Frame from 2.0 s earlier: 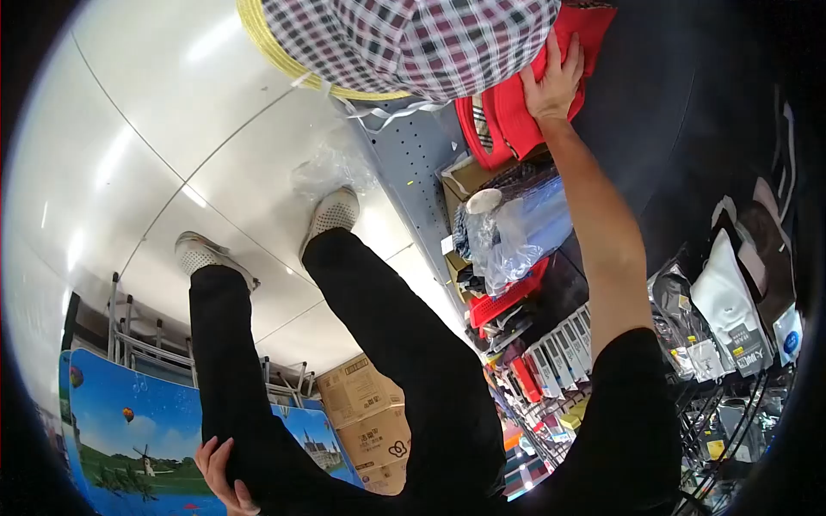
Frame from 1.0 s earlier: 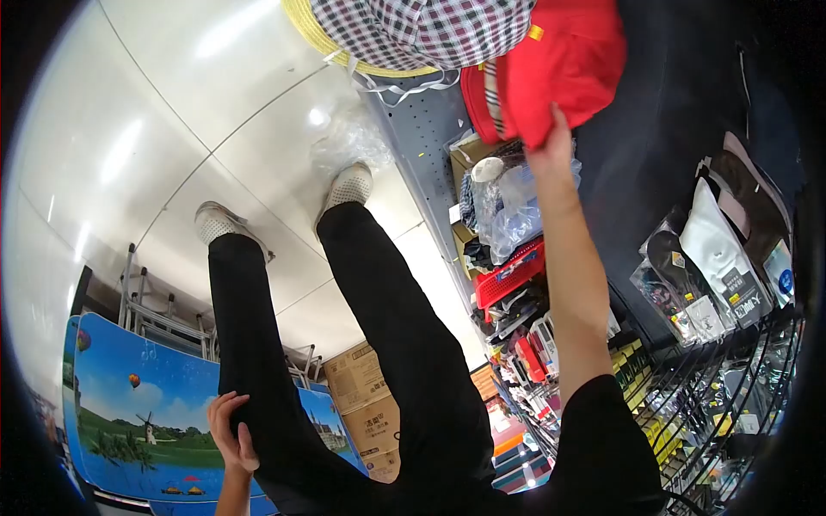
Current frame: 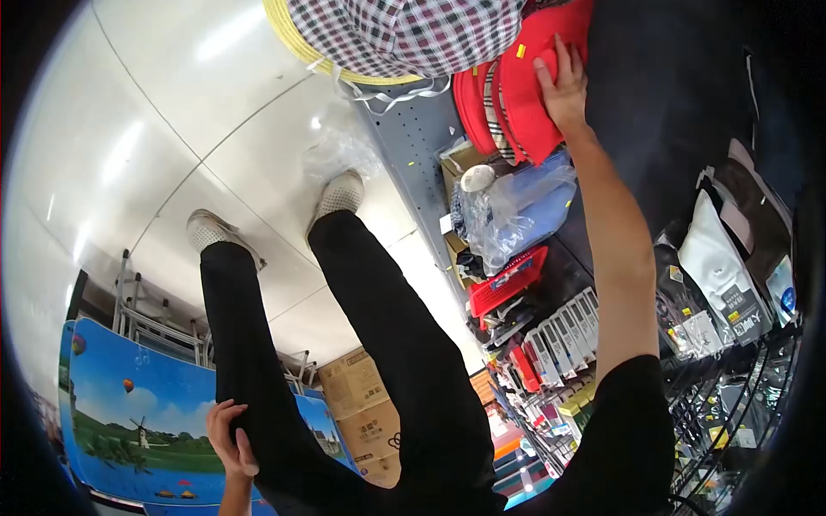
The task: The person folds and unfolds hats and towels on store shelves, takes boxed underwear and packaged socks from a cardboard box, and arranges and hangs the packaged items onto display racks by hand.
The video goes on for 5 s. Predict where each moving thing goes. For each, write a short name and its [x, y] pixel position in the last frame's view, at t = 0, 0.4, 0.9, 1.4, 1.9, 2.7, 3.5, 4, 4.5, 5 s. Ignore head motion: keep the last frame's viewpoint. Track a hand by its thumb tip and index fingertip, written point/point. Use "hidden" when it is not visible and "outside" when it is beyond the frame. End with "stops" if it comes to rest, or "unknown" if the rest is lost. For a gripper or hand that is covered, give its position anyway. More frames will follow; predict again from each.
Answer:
stack of red bucket hats with plaid lining: [534, 88] [537, 84] [529, 86] [533, 244] [322, 309] [211, 303] [260, 315] [215, 319] [208, 322] [221, 331]
left hand: [243, 429]/[241, 413] [244, 430]/[242, 414] [239, 435]/[238, 420] [261, 352]/[256, 318] [273, 376]/[286, 337] [253, 354]/[205, 306] [253, 403]/[228, 373] [198, 375]/[191, 349] [203, 370]/[209, 333] [202, 364]/[200, 330]
right hand: [539, 63]/[564, 42] [575, 88]/[583, 87] [569, 111]/[583, 95] [576, 268]/[552, 223] [373, 277]/[365, 245] [264, 406]/[250, 367] [235, 269]/[231, 230] [317, 345]/[328, 327] [228, 397]/[192, 364] [283, 283]/[300, 237]

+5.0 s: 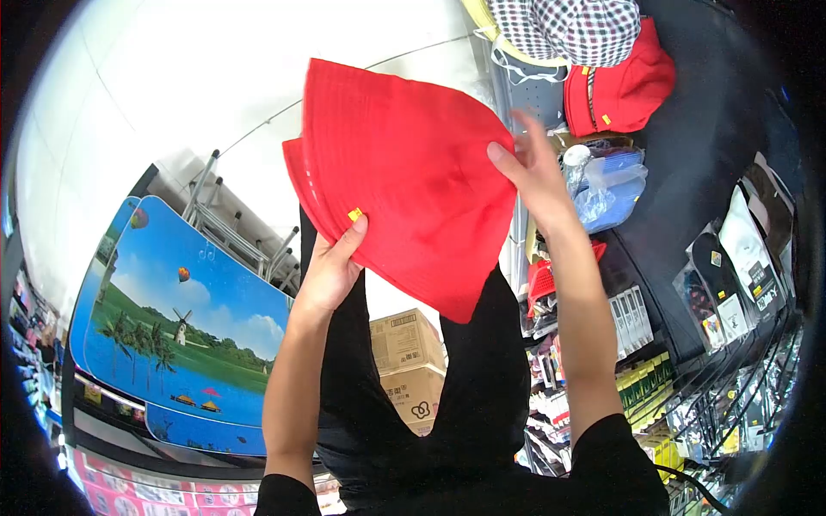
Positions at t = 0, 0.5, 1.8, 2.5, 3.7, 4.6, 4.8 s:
stack of red bucket hats with plaid lining: [407, 181] [410, 179] [353, 175] [360, 174] [383, 165] [349, 153] [337, 164]
left hand: [355, 217]/[357, 190] [398, 222]/[398, 197] [303, 200]/[302, 169] [346, 199]/[349, 193] [368, 207]/[359, 224] [368, 241]/[367, 218] [349, 233]/[351, 219]
right hand: [498, 144]/[520, 118] [472, 193]/[495, 155] [513, 191]/[512, 167] [370, 259]/[365, 242] [472, 177]/[472, 158] [383, 132]/[385, 112] [398, 161]/[394, 148]

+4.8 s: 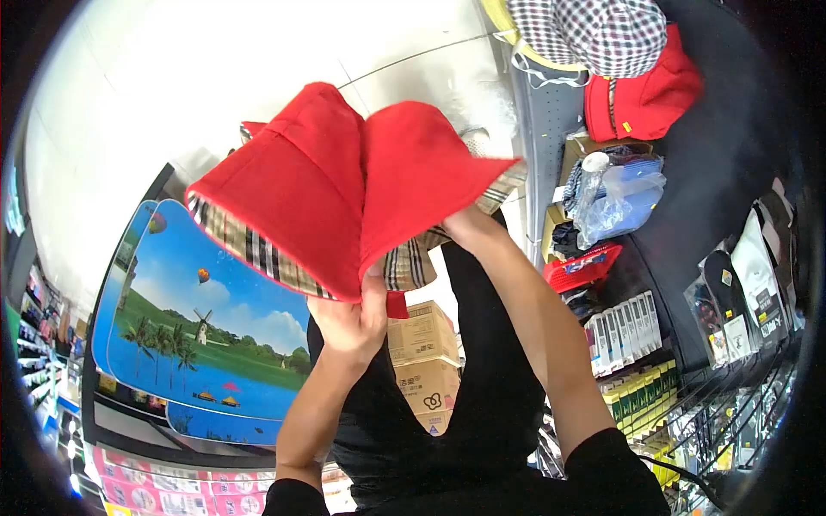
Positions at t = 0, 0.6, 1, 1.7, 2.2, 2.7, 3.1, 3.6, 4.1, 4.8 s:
stack of red bucket hats with plaid lining: [355, 187] [370, 176] [414, 168] [399, 210] [396, 234] [404, 215] [375, 186] [369, 180] [362, 171] [408, 217]
left hand: [368, 261]/[370, 246] [348, 232]/[349, 258] [341, 226]/[365, 197] [371, 260]/[367, 235] [392, 286]/[379, 254] [386, 277]/[386, 251] [270, 230]/[294, 193] [295, 204]/[284, 177] [296, 204]/[282, 177] [324, 240]/[357, 214]
right hand: [417, 181]/[413, 165] [469, 197]/[470, 158] [381, 270]/[374, 213] [450, 214]/[449, 169] [435, 238]/[428, 205] [422, 265]/[431, 213] [495, 219]/[477, 164] [473, 227]/[466, 208] [470, 256]/[470, 218] [478, 213]/[475, 201]

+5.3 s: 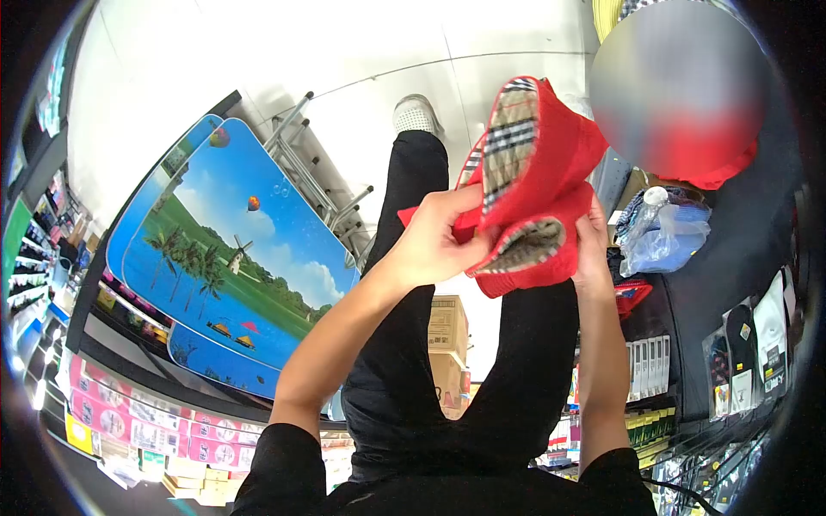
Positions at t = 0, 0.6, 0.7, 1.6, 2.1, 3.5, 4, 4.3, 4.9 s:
stack of red bucket hats with plaid lining: [532, 187] [522, 196] [521, 197] [570, 177] [581, 275] [605, 204] [731, 196] [716, 152] [722, 145]
red bucket hat with yellow price tag: hidden hidden hidden [461, 131] [490, 210] hidden hidden hidden hidden
left hand: [495, 234]/[508, 204] [482, 230]/[493, 193] [483, 223]/[490, 199] [447, 172]/[452, 148] [432, 169]/[457, 152] [553, 171]/[577, 162] [709, 197]/[714, 171] [688, 145]/[686, 121] [690, 150]/[682, 129]
right hand: [570, 199]/[564, 182] [580, 192]/[572, 177] [581, 192]/[577, 185] [633, 214]/[642, 199] [616, 248]/[627, 210] [643, 265]/[644, 230] [759, 222]/[765, 209] [703, 145]/[719, 132] [701, 137]/[715, 121]

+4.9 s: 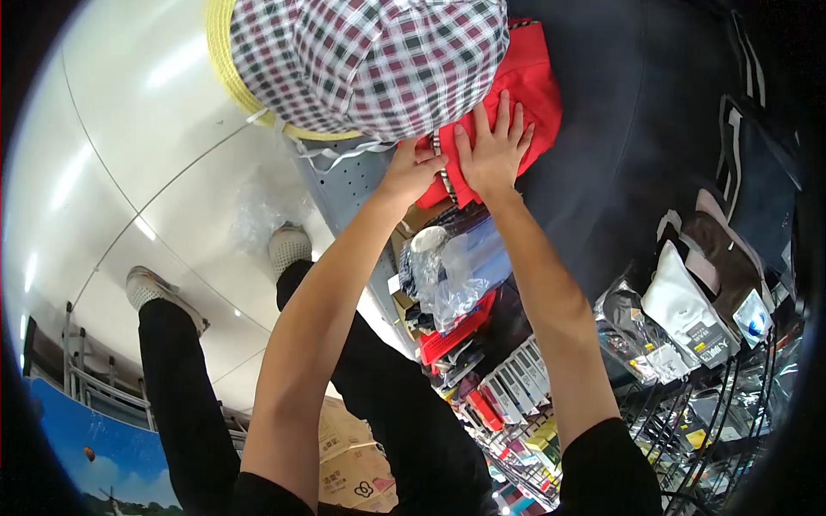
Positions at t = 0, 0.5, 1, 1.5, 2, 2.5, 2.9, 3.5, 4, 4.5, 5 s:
stack of red bucket hats with plaid lining: [503, 116] [519, 118] [518, 125] [487, 123] stops
left hand: [449, 158]/[431, 132] [431, 216]/[438, 178] [505, 248]/[538, 217] [377, 226]/[348, 196] [193, 489]/[227, 465] unknown
right hand: [461, 128]/[478, 92] [467, 204]/[472, 164] [670, 325]/[664, 305] [486, 140]/[506, 103] outside outside outside outside outside outside [395, 511]/[390, 507]

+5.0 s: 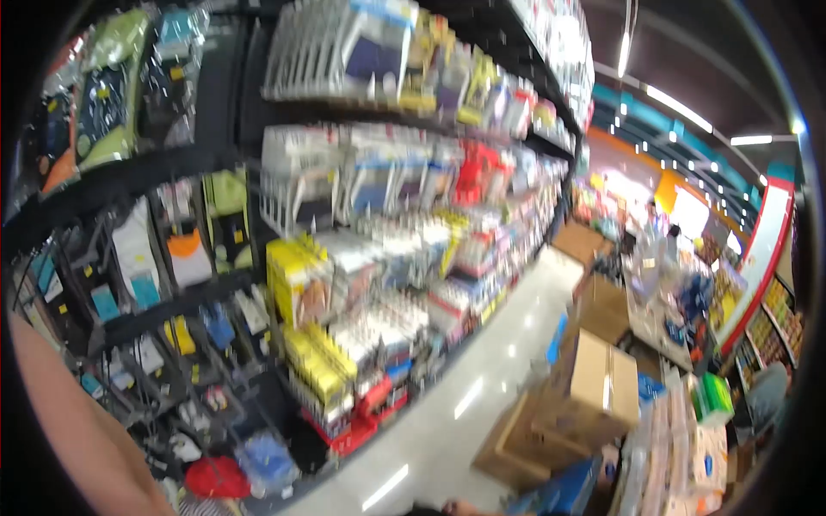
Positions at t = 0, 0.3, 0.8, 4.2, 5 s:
right hand: [444, 489]/[443, 491] [459, 321]/[457, 323] [420, 316]/[418, 317] [433, 445]/[426, 449] [464, 382]/[460, 387]

